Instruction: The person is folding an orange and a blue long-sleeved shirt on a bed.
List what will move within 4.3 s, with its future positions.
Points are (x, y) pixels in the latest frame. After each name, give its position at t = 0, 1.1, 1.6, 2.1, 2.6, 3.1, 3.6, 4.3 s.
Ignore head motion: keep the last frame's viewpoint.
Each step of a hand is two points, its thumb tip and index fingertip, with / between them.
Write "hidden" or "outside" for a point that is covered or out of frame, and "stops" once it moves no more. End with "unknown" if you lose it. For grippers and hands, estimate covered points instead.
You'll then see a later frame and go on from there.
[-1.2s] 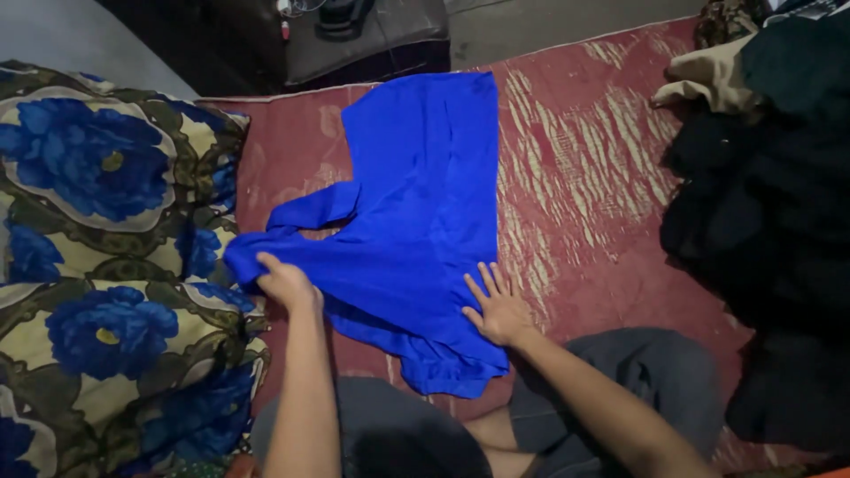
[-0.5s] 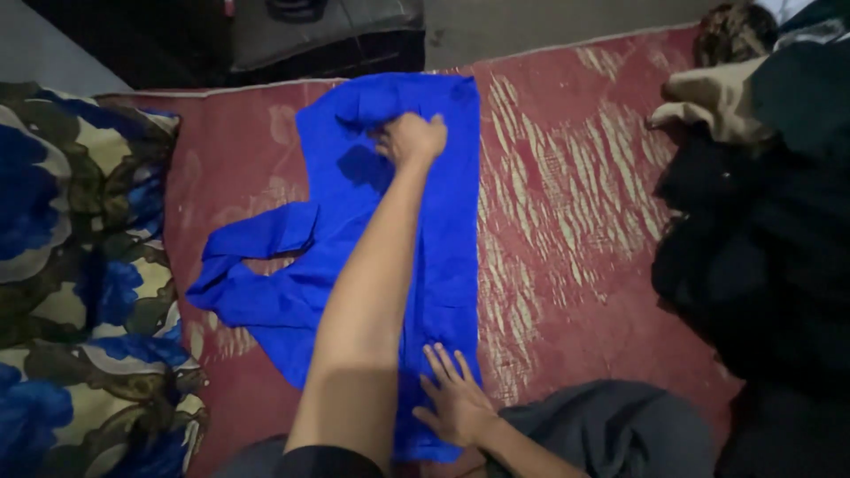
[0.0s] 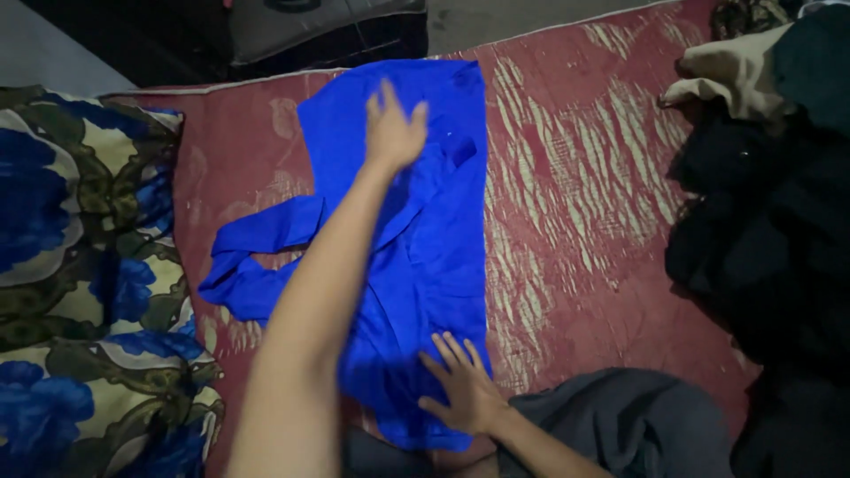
blue long-sleeved shirt: (412, 252) (401, 242) (413, 213) (417, 219) (399, 228) (419, 236) (408, 237) (406, 246)
left hand: (423, 104)/(378, 77) (442, 343)/(417, 331) (467, 378)/(471, 346) (502, 418)/(517, 383) (454, 377)/(454, 365) (264, 264)/(241, 274) (246, 317)/(246, 309) (220, 282)/(185, 292)
right hand: (421, 403)/(423, 354) (446, 135)/(460, 141) (480, 39)/(490, 31) (448, 109)/(471, 66) (433, 339)/(428, 284) (441, 364)/(447, 315) (407, 440)/(400, 403) (438, 453)/(412, 424)

